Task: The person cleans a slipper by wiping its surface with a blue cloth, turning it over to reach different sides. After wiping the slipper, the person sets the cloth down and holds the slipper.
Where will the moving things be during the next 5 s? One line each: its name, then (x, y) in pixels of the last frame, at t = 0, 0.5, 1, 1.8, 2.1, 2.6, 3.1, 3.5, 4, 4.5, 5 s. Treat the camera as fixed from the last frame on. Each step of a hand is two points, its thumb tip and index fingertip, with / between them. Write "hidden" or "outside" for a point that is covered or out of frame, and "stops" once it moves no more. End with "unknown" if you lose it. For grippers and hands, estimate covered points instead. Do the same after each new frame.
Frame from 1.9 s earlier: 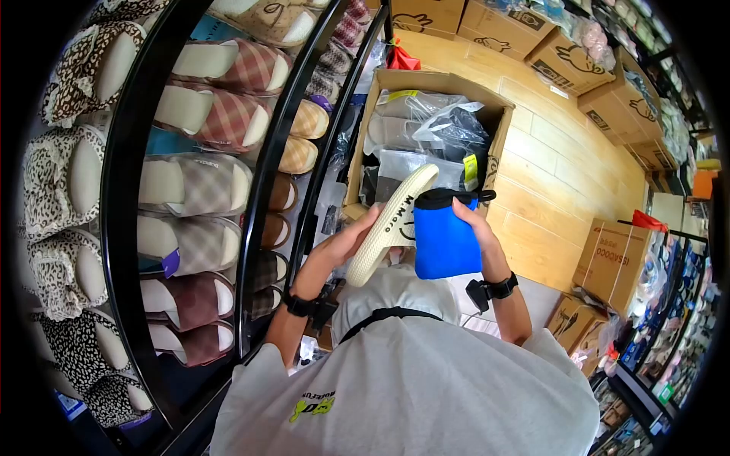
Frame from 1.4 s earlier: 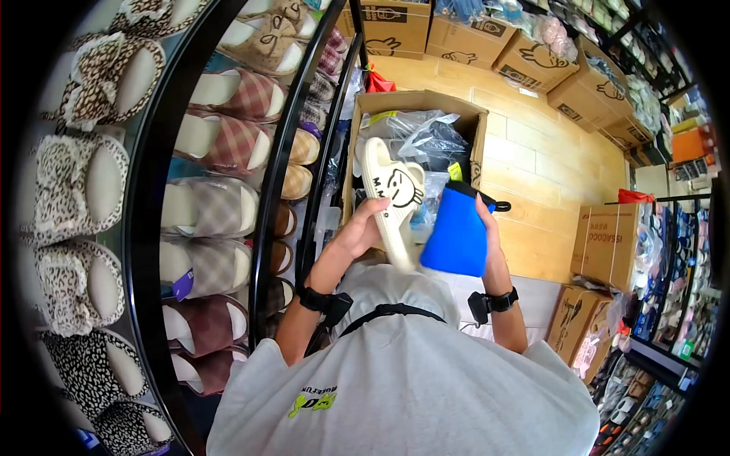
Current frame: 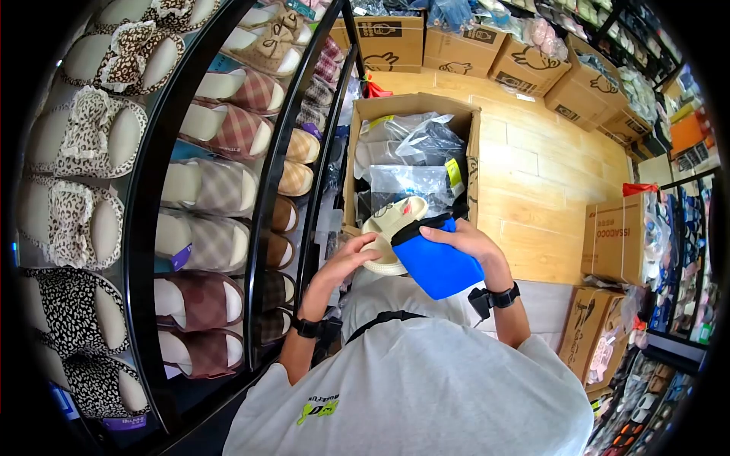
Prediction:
cream slipper with rabbit print: (390, 233) (393, 234) (402, 234) (402, 225) (401, 235) (403, 240) (402, 234) (411, 239) (407, 230) (403, 228) (404, 219)
blue cloth with black trim: (437, 258) (429, 263) (472, 204) (440, 235) (458, 229) (460, 233) (454, 240) (475, 222) (459, 236) (446, 243) (439, 245)
left hand: (379, 251)/(383, 233) (395, 247)/(402, 236) (381, 243)/(391, 239) (385, 237)/(396, 229) (388, 237)/(399, 229) (390, 242)/(401, 235) (394, 238)/(404, 229) (393, 240)/(402, 231) (393, 240)/(401, 232) (387, 244)/(394, 232) (382, 235)/(391, 225)
right hand: (421, 227)/(418, 229) (410, 241)/(407, 233) (457, 220)/(459, 190) (426, 250)/(404, 234) (426, 246)/(428, 216) (428, 253)/(428, 224) (433, 255)/(419, 239) (440, 241)/(452, 205) (424, 260)/(428, 227) (416, 269)/(415, 239) (419, 267)/(404, 252)

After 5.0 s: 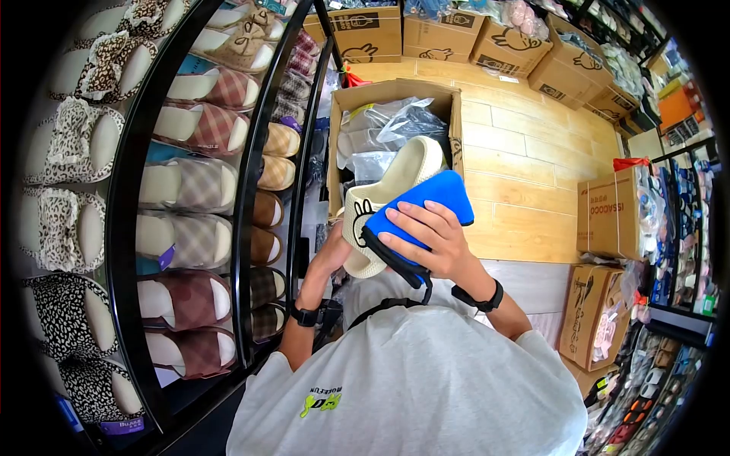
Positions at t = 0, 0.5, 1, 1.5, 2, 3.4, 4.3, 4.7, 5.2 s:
cream slipper with rabbit print: (386, 202) (385, 201) (386, 206) (381, 204) (385, 206) (391, 202) (394, 208) (393, 213) (392, 217)
blue cloth with black trim: (419, 221) (424, 217) (425, 218) (417, 220) (428, 220) (425, 223) (427, 235) (431, 238) (432, 243)
right hand: (400, 245)/(381, 230) (414, 237)/(389, 226) (412, 240)/(388, 231) (406, 241)/(381, 230) (416, 237)/(392, 226) (412, 246)/(388, 237) (414, 256)/(391, 250) (413, 255)/(392, 250) (415, 259)/(395, 254)

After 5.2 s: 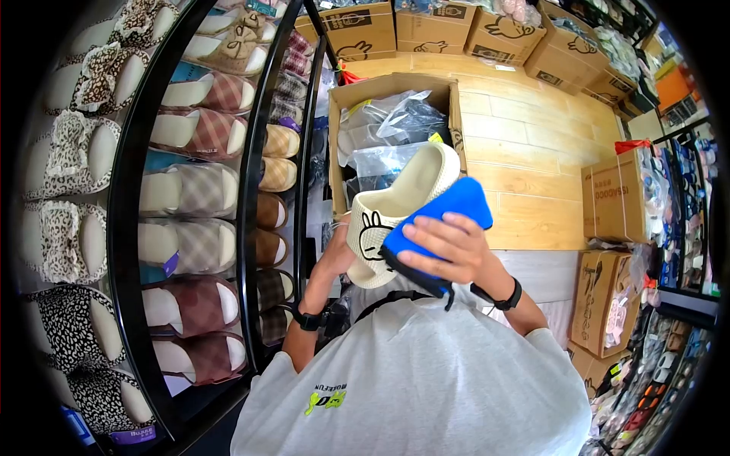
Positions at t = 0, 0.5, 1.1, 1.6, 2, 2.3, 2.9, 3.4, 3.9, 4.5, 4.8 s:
cream slipper with rabbit print: (396, 210) (393, 218) (396, 222) (396, 222) (396, 227) (392, 224) (391, 226) (389, 227) (391, 222) (393, 208) (394, 221)
blue cloth with black trim: (438, 233) (445, 222) (461, 198) (459, 201) (469, 197) (453, 212) (454, 206) (447, 219) (443, 226) (432, 230) (452, 219)
left hand: (371, 225)/(378, 210) (369, 228)/(377, 212) (364, 232)/(372, 219) (368, 231)/(371, 212) (367, 234)/(368, 213) (365, 235)/(371, 224) unknown
right hand: (421, 250)/(400, 246) (432, 238)/(410, 231) (435, 215)/(433, 186) (427, 220)/(435, 184) (438, 215)/(449, 180) (436, 226)/(421, 219) (422, 234)/(426, 201) (412, 255)/(413, 223) (409, 253)/(404, 228) (416, 247)/(391, 246) (430, 232)/(416, 219)

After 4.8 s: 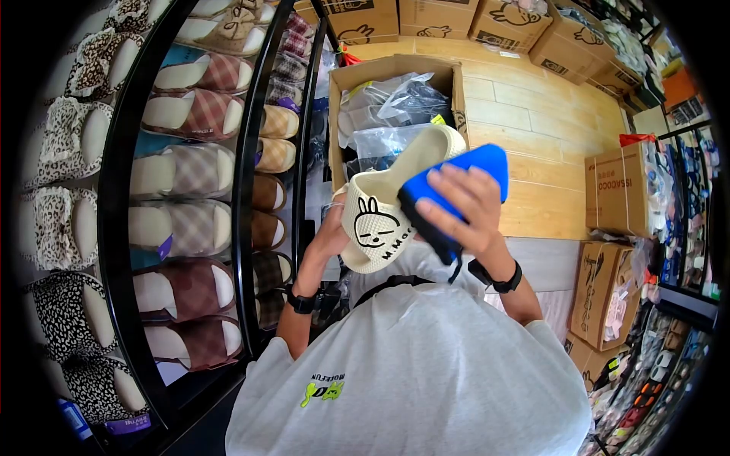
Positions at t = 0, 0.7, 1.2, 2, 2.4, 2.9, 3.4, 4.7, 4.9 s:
blue cloth with black trim: (454, 197) (457, 196) (456, 200) (451, 195) (449, 195) (446, 200) (446, 192) (461, 171) (446, 187)
left hand: (372, 213)/(376, 189) (364, 217)/(372, 203) (372, 215)/(378, 190) (378, 212)/(374, 165) (371, 206)/(365, 168) (376, 203)/(362, 158) (374, 206)/(371, 156) (372, 201)/(375, 155) (377, 200)/(379, 154)
right hand: (430, 211)/(416, 196) (434, 209)/(422, 194) (425, 218)/(424, 194) (424, 216)/(421, 187) (416, 214)/(417, 181) (415, 222)/(411, 197) (425, 217)/(415, 189) (430, 188)/(432, 148) (414, 219)/(408, 181)

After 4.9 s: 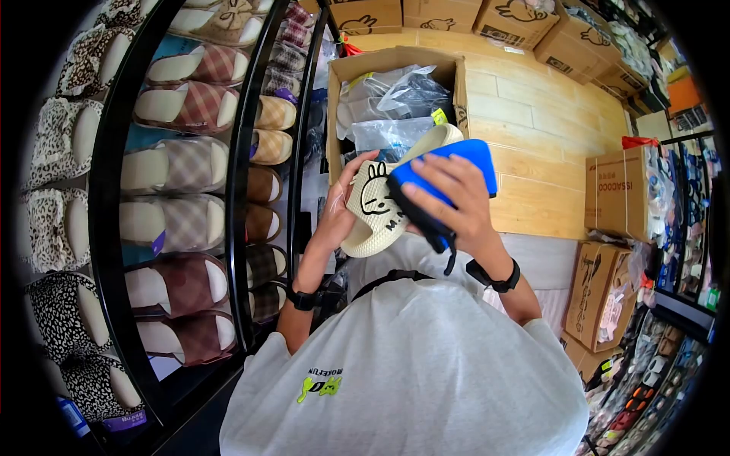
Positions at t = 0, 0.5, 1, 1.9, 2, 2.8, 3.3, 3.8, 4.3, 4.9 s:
cream slipper with rabbit print: (386, 195) (390, 180) (390, 179) (385, 184) (390, 193) (390, 192) (382, 192) (384, 191) (387, 197) (391, 200)
blue cloth with black trim: (444, 188) (434, 196) (437, 194) (441, 194) (458, 178) (460, 172) (437, 188) (441, 179) (441, 177) (466, 169)
right hand: (410, 220)/(404, 181) (408, 223)/(392, 203) (420, 215)/(396, 200) (421, 214)/(398, 203) (437, 199)/(424, 177) (424, 187)/(428, 151) (411, 210)/(401, 185) (408, 206)/(403, 170) (413, 201)/(405, 165) (431, 187)/(443, 142)

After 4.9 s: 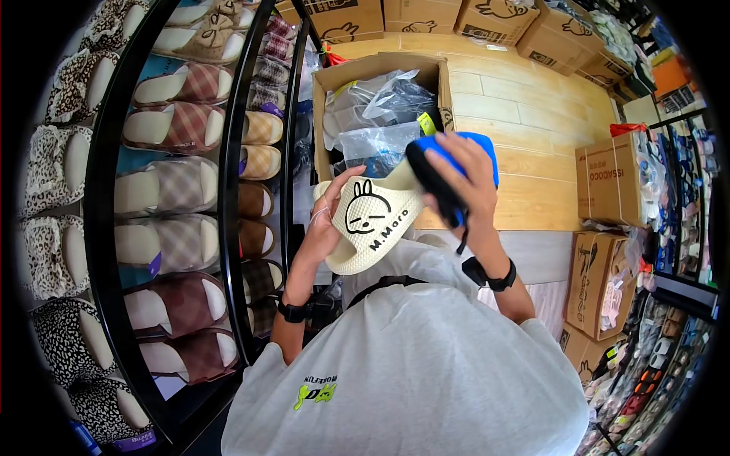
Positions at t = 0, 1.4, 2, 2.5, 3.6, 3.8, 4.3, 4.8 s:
cream slipper with rabbit print: (381, 209) (370, 216) (370, 213) (375, 211) (359, 201) (358, 197) (343, 192) (356, 201)
blue cloth with black trim: (452, 173) (438, 190) (427, 206) (433, 191) (408, 195) (410, 178) (388, 191) (401, 199)
left hand: (365, 209)/(363, 163) (347, 209)/(347, 166) (355, 213)/(347, 174) (353, 212)/(345, 170) (350, 201)/(343, 162) (341, 199)/(332, 158) (334, 198)/(322, 156) (342, 201)/(336, 165)
right hand: (418, 194)/(427, 149) (399, 219)/(410, 178) (393, 242)/(391, 213) (400, 217)/(407, 173) (386, 228)/(371, 197) (387, 206)/(378, 165) (379, 218)/(350, 199) (389, 225)/(366, 206)

